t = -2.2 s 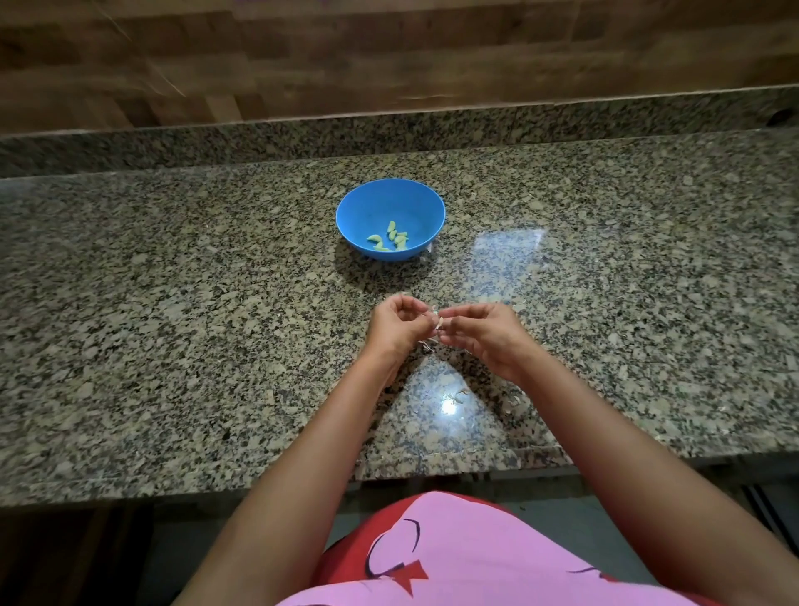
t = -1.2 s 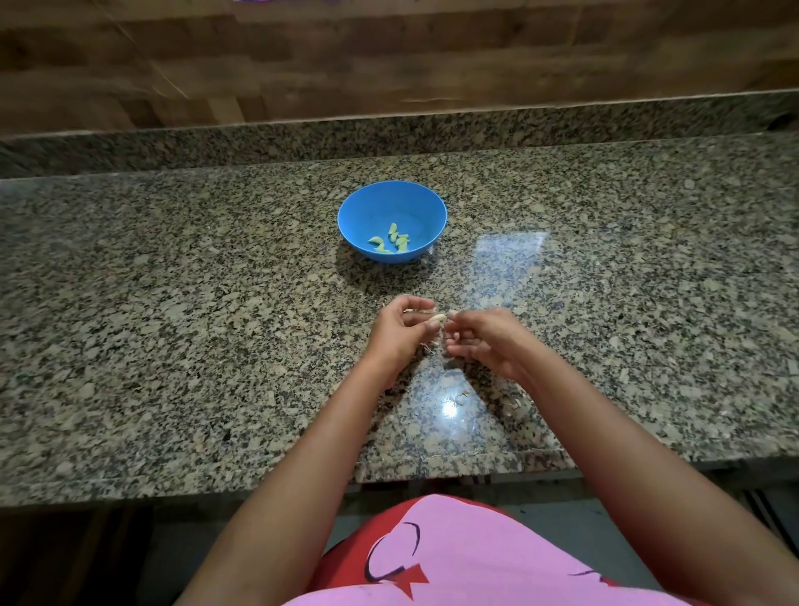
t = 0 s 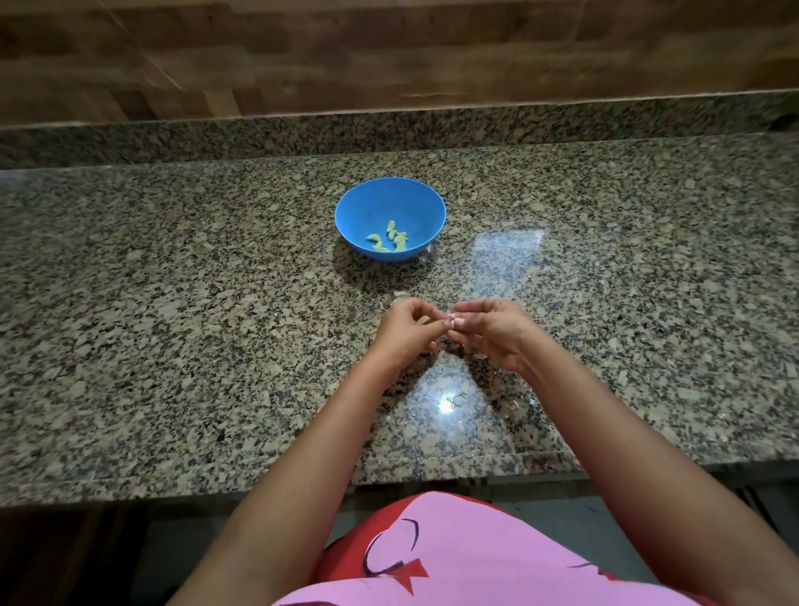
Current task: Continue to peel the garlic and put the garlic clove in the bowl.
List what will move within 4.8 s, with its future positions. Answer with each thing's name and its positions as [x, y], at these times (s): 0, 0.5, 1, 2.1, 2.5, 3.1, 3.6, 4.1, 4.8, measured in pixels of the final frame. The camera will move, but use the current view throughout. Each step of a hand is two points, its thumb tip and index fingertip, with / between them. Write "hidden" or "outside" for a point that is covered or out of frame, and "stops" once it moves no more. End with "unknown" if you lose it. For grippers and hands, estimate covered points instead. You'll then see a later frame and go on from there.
small garlic clove: [449, 321] [452, 315] [454, 318] [451, 317] [454, 317] [452, 309] [452, 308] [449, 313] [456, 300]
left hand: [450, 323]/[442, 322] [451, 313]/[449, 307] [453, 312]/[447, 309] [451, 315]/[445, 314] [450, 310]/[446, 314] [444, 309]/[448, 310] [451, 308]/[450, 308] [449, 310]/[450, 315] [448, 297]/[449, 299]
right hand: [455, 326]/[452, 313] [455, 311]/[461, 305] [460, 316]/[465, 303] [450, 315]/[471, 299] [454, 316]/[473, 299] [454, 312]/[455, 303] [452, 310]/[461, 299] [454, 310]/[466, 301] [457, 302]/[449, 309]

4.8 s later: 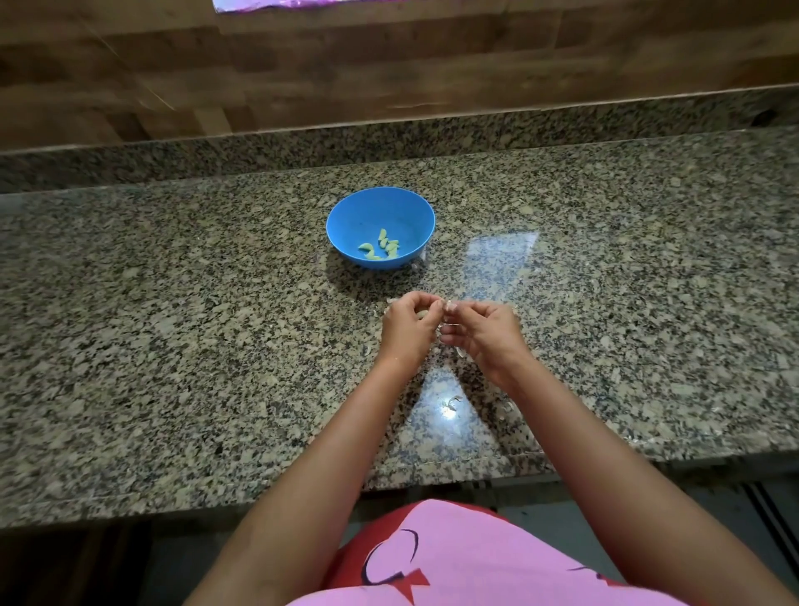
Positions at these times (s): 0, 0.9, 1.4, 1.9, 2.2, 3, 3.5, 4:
small garlic clove: [447, 305] [429, 321] [401, 321] hidden hidden [327, 338] stops
papery garlic skin scraps: hidden [447, 323] [432, 324] hidden hidden [429, 340] [415, 344] [461, 365]
left hand: [439, 302]/[440, 304] [425, 319]/[430, 313] [400, 313]/[400, 313] [332, 332]/[325, 301] [332, 338]/[326, 305] [408, 358]/[410, 330] [405, 354]/[398, 318] [466, 379]/[443, 347]
right hand: [449, 307]/[441, 313] [450, 321]/[446, 328] [434, 322]/[433, 329] [349, 321]/[354, 325] [368, 313]/[361, 315] [444, 337]/[442, 314] [419, 344]/[408, 313] [480, 382]/[457, 353]

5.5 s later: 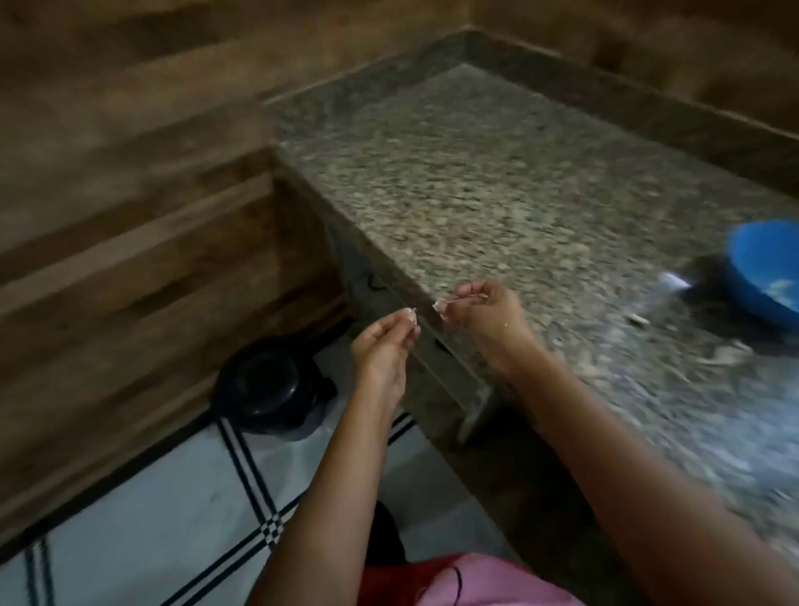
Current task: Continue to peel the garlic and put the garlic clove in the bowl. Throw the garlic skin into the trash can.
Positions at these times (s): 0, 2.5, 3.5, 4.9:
small garlic clove: [638, 320] [638, 320] [638, 320] [793, 250]
papery garlic skin scraps: [426, 310] [248, 275] hidden hidden
left hand: [416, 319]/[413, 314] [217, 285]/[224, 287] [638, 276]/[647, 261] [789, 252]/[792, 253]
right hand: [436, 307]/[457, 295] [243, 273]/[241, 285] [722, 262]/[709, 254] outside

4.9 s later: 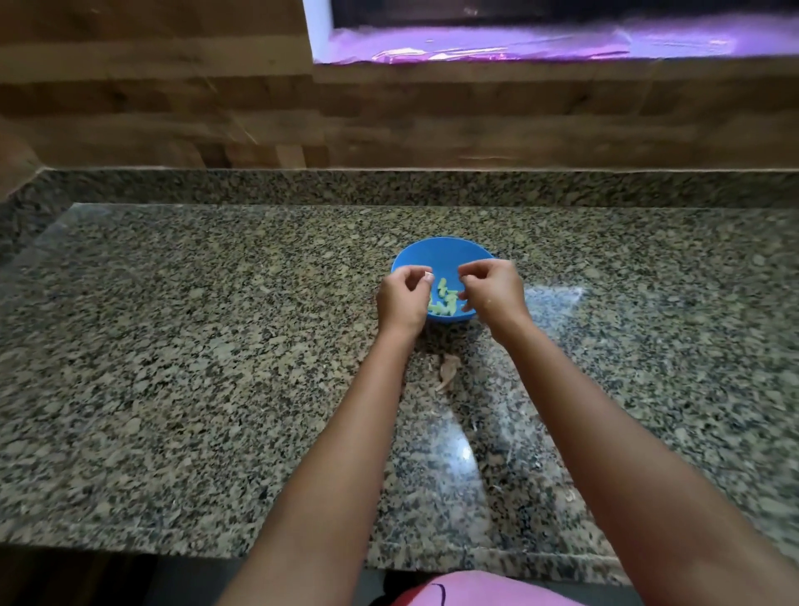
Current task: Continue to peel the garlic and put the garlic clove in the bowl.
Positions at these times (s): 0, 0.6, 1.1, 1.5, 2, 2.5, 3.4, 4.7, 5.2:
partial garlic bulb with stem: [448, 369] [446, 372] [442, 366] [446, 363] [448, 365] [437, 356] hidden hidden hidden
slender garlic clove: hidden hidden hidden hidden hidden [466, 367] [512, 367] [508, 368] [507, 374]
left hand: [428, 278]/[430, 276] [437, 374]/[432, 364] [447, 362]/[441, 354] [448, 358]/[444, 352] [449, 360]/[446, 354] [439, 352]/[427, 345] [502, 368]/[501, 359] [500, 360]/[504, 354] [501, 369]/[501, 363]
right hand: [470, 280]/[458, 275] [454, 360]/[456, 367] [463, 357]/[458, 350] [447, 366]/[452, 371] [451, 366]/[451, 371] [467, 365]/[468, 367] [519, 371]/[518, 374] [509, 373]/[507, 379] [502, 377]/[499, 370]

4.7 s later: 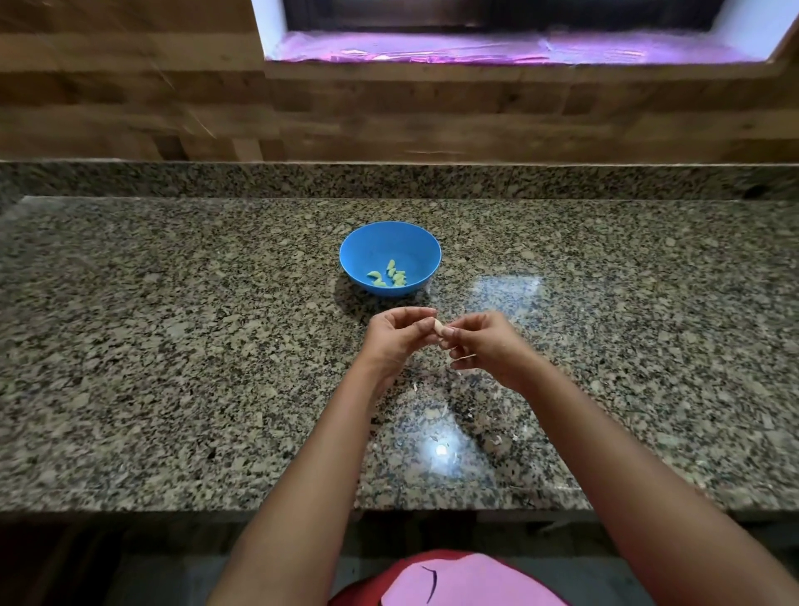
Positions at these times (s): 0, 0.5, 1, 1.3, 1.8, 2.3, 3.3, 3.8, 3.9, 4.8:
slender garlic clove: [439, 327] [438, 332] [438, 355] [433, 358] [450, 365] [451, 362] [453, 357] [448, 338] stops
left hand: [433, 321]/[435, 315] [433, 328]/[432, 323] [433, 357]/[433, 353] [429, 359]/[432, 356] [424, 364]/[422, 344] [423, 370]/[424, 345] [441, 359]/[439, 346] [445, 337]/[440, 333] [446, 338]/[440, 334] [428, 344]/[431, 341]
right hand: [440, 332]/[439, 338] [433, 335]/[432, 330] [435, 357]/[434, 362] [436, 361]/[432, 367] [453, 365]/[452, 367] [452, 357]/[449, 362] [458, 364]/[448, 360] [448, 342]/[443, 340] [448, 343]/[444, 340] [443, 341]/[437, 343]

